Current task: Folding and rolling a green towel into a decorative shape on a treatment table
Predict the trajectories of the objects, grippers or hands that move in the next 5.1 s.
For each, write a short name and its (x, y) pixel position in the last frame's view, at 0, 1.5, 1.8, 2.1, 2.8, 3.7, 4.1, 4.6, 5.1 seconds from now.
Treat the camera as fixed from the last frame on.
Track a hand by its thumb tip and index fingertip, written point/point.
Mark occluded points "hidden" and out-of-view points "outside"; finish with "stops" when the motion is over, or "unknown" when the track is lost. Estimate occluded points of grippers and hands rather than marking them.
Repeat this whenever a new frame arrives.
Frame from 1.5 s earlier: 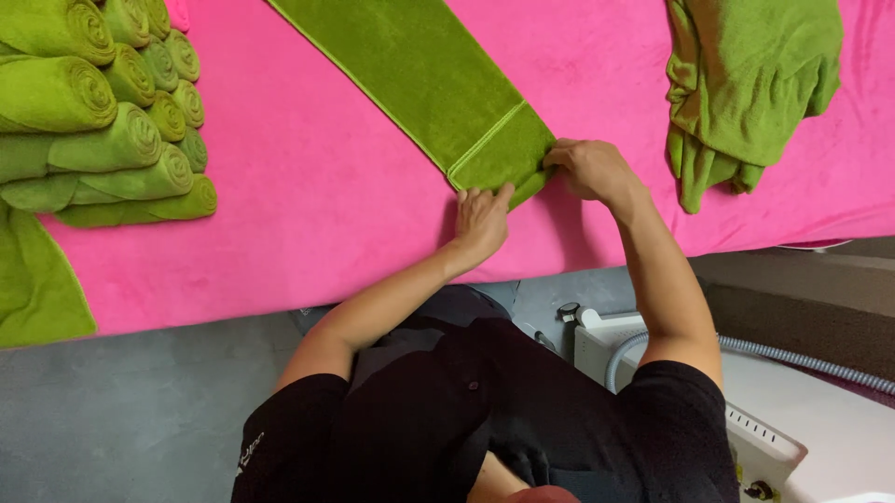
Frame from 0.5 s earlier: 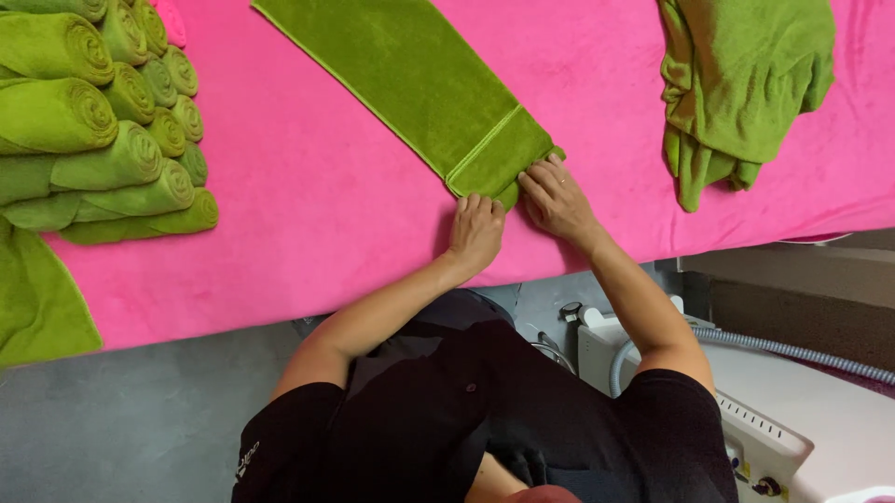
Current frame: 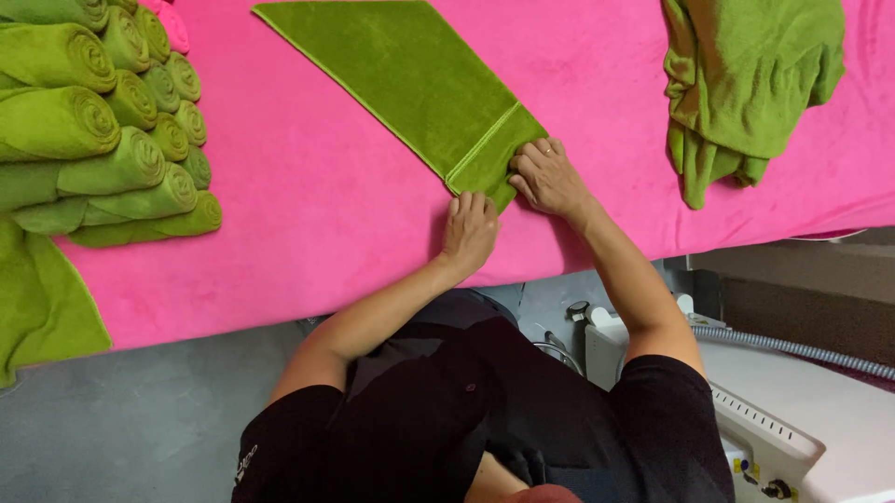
folded green towel: (431, 91) (425, 92) (425, 91) (425, 91) (423, 88) (419, 89) (415, 87) (414, 83) (411, 79)
left hand: (497, 220)/(487, 203) (487, 199)/(483, 187) (490, 204)/(477, 192) (490, 139)/(474, 131) (491, 140)/(525, 123) (482, 202)/(472, 175) (473, 193)/(464, 177) (462, 184)/(459, 172) (453, 178)/(445, 153)
right hand: (506, 180)/(513, 167) (484, 187)/(499, 169) (478, 177)/(500, 166) (481, 169)/(502, 168) (485, 162)/(502, 166) (469, 145)/(494, 148) (472, 155)/(489, 148) (457, 142)/(478, 136) (441, 117)/(465, 121)

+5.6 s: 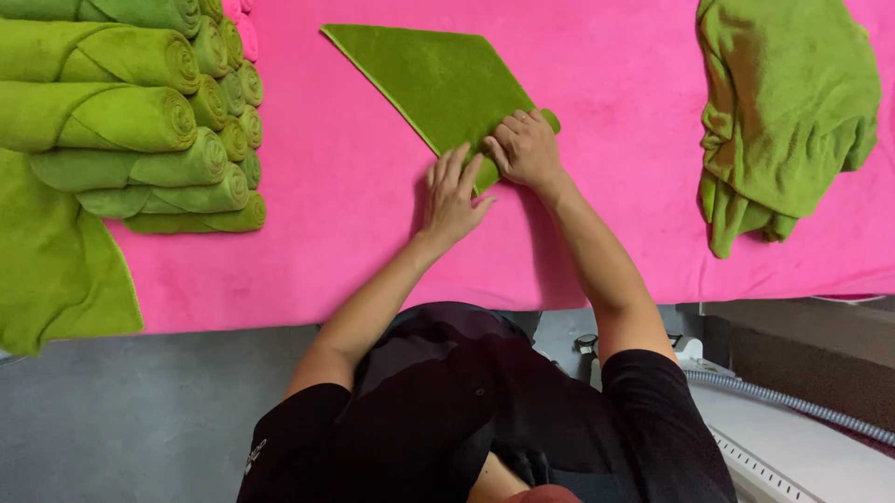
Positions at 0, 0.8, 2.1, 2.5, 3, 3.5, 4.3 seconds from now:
folded green towel: (454, 101) (450, 95) (455, 90) (453, 89) (452, 100) (457, 142) (462, 143)
left hand: (493, 199)/(481, 156) (489, 135)/(491, 94) (478, 174)/(467, 148) (474, 166)/(460, 145) (463, 186)/(456, 154) (474, 169)/(495, 160) (425, 103)/(394, 36)
right hand: (481, 139)/(502, 144) (486, 137)/(504, 145) (474, 121)/(495, 123) (478, 135)/(490, 124) (470, 138)/(490, 141) (467, 196)/(485, 204) (460, 164)/(477, 179)

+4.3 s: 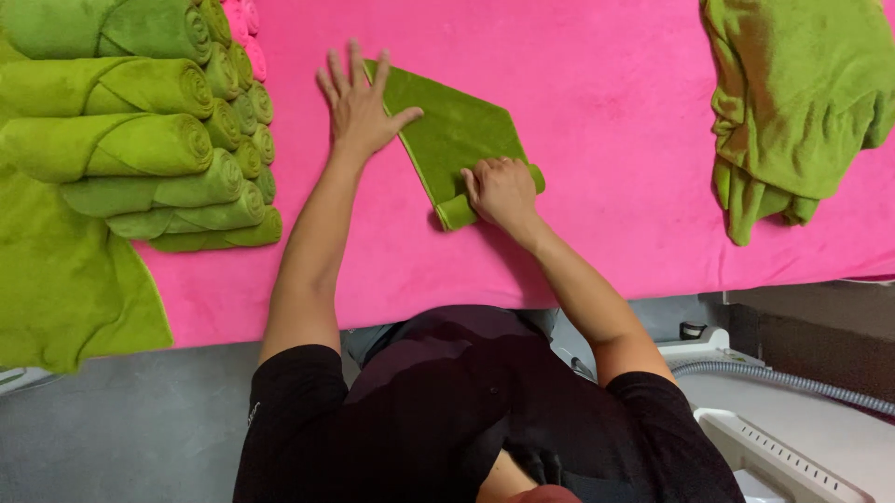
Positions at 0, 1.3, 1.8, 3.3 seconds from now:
folded green towel: (464, 151) (448, 138) (442, 136) (445, 153)
left hand: (426, 113)/(392, 52) (443, 195)/(428, 172) (438, 185)/(426, 154) (441, 207)/(438, 204)
right hand: (464, 171)/(482, 184) (453, 170)/(470, 165) (444, 170)/(460, 145) (463, 199)/(454, 168)

